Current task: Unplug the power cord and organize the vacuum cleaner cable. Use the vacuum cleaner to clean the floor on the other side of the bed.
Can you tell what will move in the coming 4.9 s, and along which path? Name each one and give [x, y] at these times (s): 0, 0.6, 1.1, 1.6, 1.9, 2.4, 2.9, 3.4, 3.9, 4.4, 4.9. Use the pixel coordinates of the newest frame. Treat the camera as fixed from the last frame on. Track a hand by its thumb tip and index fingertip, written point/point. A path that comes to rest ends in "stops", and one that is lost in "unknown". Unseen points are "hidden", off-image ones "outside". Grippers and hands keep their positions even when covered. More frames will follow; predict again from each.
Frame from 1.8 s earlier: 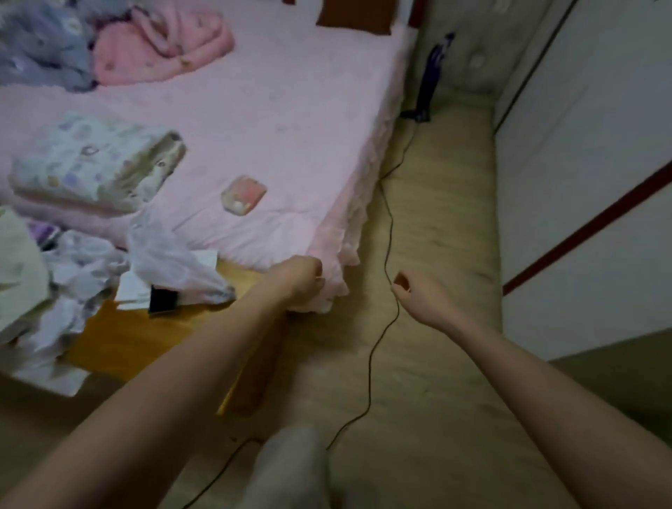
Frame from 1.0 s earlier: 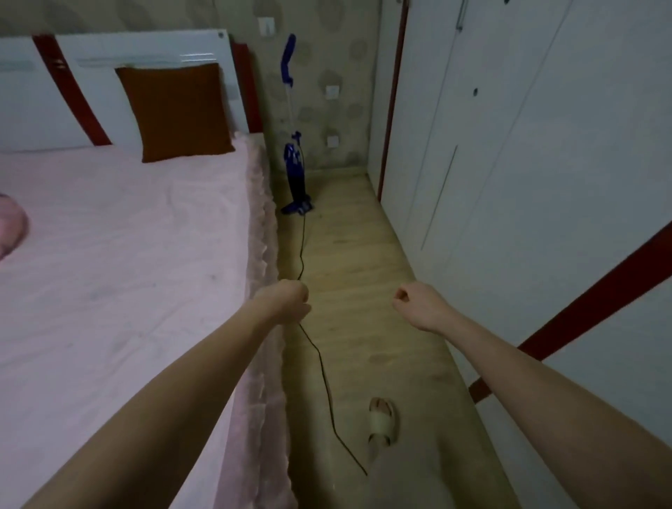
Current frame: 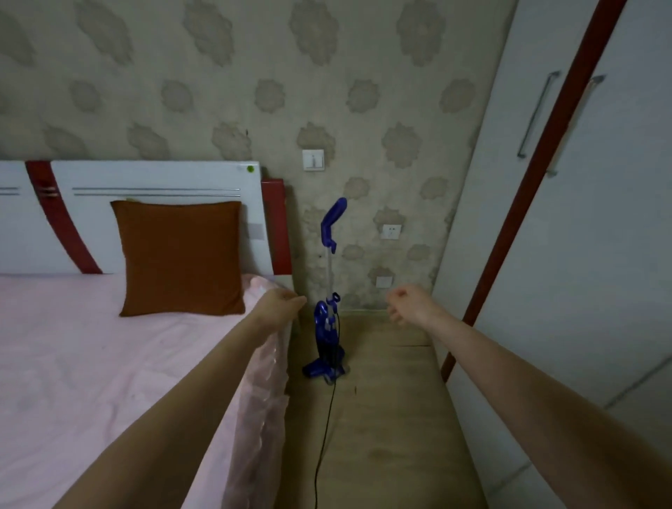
blue corded stick vacuum cleaner: [328, 315] [328, 315] [330, 323] [344, 339] [336, 363] [324, 343] [322, 329] [332, 333] [322, 322] [354, 327] [356, 327]
left hand: [303, 300]/[307, 306] [324, 201]/[326, 214] [354, 220]/[353, 231] [392, 279]/[388, 283] [388, 328]/[374, 336] [351, 309]/[343, 314] [328, 290]/[326, 292] [330, 296]/[328, 298] [315, 285]/[316, 285] [355, 286]/[353, 289] [360, 292]/[359, 293]
right hand: [386, 293]/[384, 302] [345, 189]/[348, 207] [356, 216]/[352, 223] [380, 304]/[382, 307] [380, 351]/[378, 349] [340, 324]/[341, 325] [307, 305]/[311, 306] [312, 313]/[313, 314] [294, 302]/[296, 303] [339, 300]/[340, 303] [345, 308]/[348, 310]

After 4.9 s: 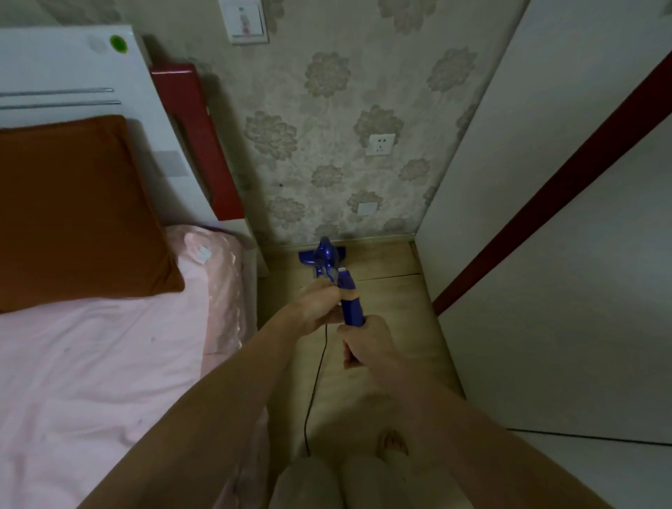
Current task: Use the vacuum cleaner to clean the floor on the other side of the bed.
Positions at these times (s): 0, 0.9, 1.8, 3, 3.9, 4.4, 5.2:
blue corded stick vacuum cleaner: [339, 276] [351, 274] [439, 286] [482, 246] [515, 240] [532, 233] [519, 268]
left hand: [359, 297]/[355, 292] [373, 292]/[370, 288] [473, 307]/[460, 303] [510, 261]/[490, 263] [548, 254]/[528, 257] [558, 253]/[544, 252] [552, 287]/[529, 287]
right hand: [337, 333]/[342, 331] [356, 329]/[356, 327] [454, 345]/[456, 346] [503, 295]/[504, 291] [544, 288]/[540, 285] [556, 281]/[560, 276] [541, 328]/[536, 320]

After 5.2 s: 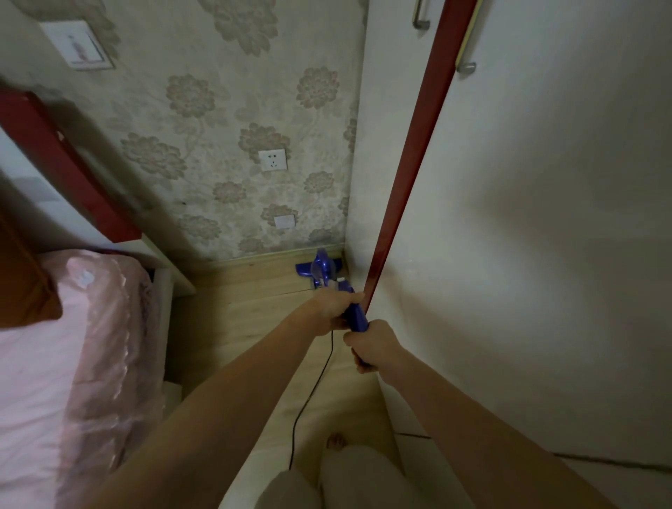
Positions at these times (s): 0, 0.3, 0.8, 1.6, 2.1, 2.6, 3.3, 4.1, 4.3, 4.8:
blue corded stick vacuum cleaner: [336, 282] [332, 355] [329, 438] [329, 271] [333, 262] [310, 336] [309, 451] [301, 268] [302, 262] [261, 333]
left hand: [365, 299]/[356, 299] [367, 373]/[356, 370] [372, 462]/[358, 447] [352, 286]/[346, 284] [358, 278]/[355, 272] [329, 356]/[329, 350] [345, 459]/[346, 469] [319, 279]/[323, 286] [318, 262]/[326, 280] [275, 333]/[286, 355]
right hand: [345, 342]/[351, 333] [337, 430]/[342, 425] outside [333, 322]/[339, 319] [338, 314]/[341, 308] [303, 411]/[301, 408] [326, 504]/outside [309, 301]/[305, 321] [314, 293]/[310, 316] [270, 373]/[261, 407]

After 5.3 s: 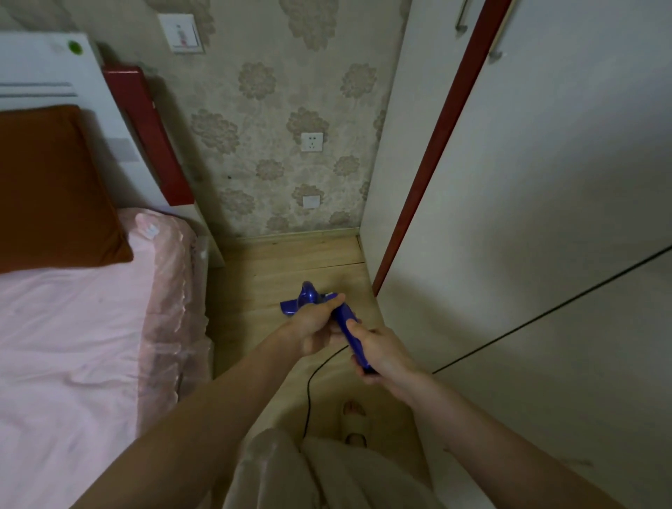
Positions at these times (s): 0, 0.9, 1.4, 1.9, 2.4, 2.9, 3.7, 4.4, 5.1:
blue corded stick vacuum cleaner: [323, 301] [309, 210] [302, 211] [289, 265] [236, 303] [226, 252] [233, 247] [227, 328] [249, 255]
left hand: [348, 298]/[352, 310] [318, 218]/[321, 227] [309, 216]/[313, 230] [295, 252]/[293, 266] [238, 285]/[243, 304] [236, 254]/[242, 265] [246, 252]/[254, 264] [233, 314]/[240, 326] [261, 263]/[269, 272]
right hand: [348, 317]/[348, 340] [315, 230]/[311, 248] [309, 229]/[306, 249] [294, 266]/[301, 285] [232, 313]/[234, 328] [235, 277]/[232, 298] [247, 270]/[246, 289] [216, 341]/[216, 363] [261, 281]/[260, 301]

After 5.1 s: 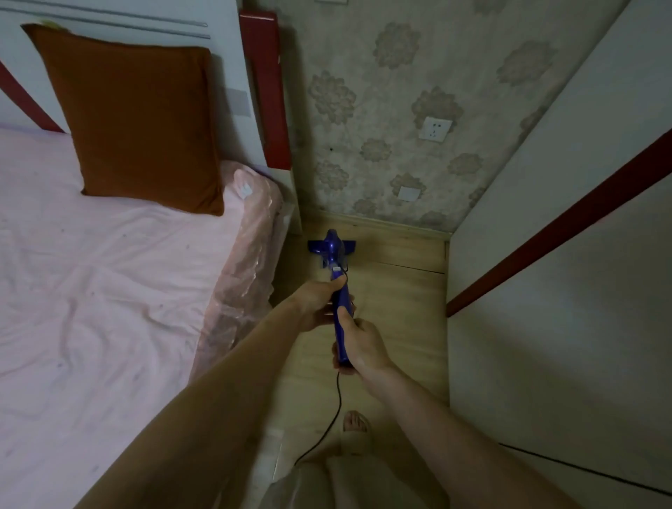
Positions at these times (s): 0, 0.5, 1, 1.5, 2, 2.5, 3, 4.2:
blue corded stick vacuum cleaner: [336, 269] [365, 259] [369, 407] [339, 455] [398, 341] [424, 282] [457, 324] [448, 387]
left hand: [347, 280]/[352, 293] [379, 268]/[386, 281] [394, 406]/[397, 419] [349, 438]/[340, 435] unknown
right hand: [342, 307]/[334, 330] [383, 292]/[377, 317] [392, 462]/[375, 491] outside [397, 377]/[381, 395] [434, 319]/[424, 339] [480, 361]/[476, 394] [447, 416]/[419, 431]

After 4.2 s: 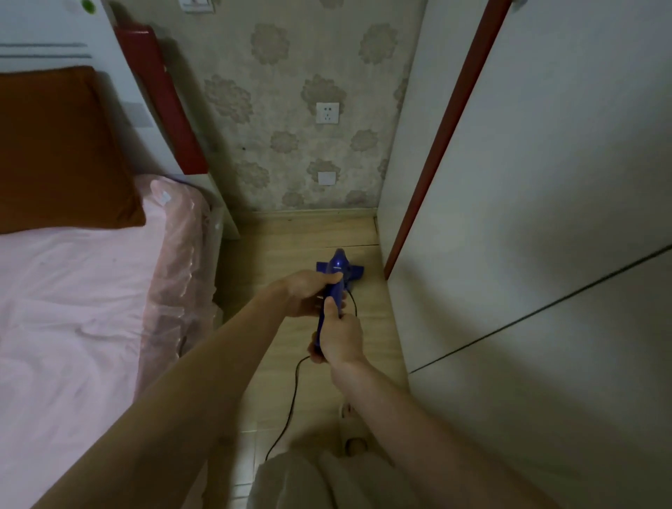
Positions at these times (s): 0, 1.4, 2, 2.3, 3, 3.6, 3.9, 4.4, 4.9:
blue corded stick vacuum cleaner: [336, 281] [357, 245] [267, 391] [162, 384] outside hidden hidden hidden hidden
left hand: [342, 276]/[346, 290] [371, 239]/[376, 254] [272, 302]/[286, 315] [131, 361]/[166, 354] outside unknown
right hand: [332, 296]/[319, 319] [367, 253]/[366, 273] [271, 310]/[289, 356] [122, 372]/[170, 389] unknown

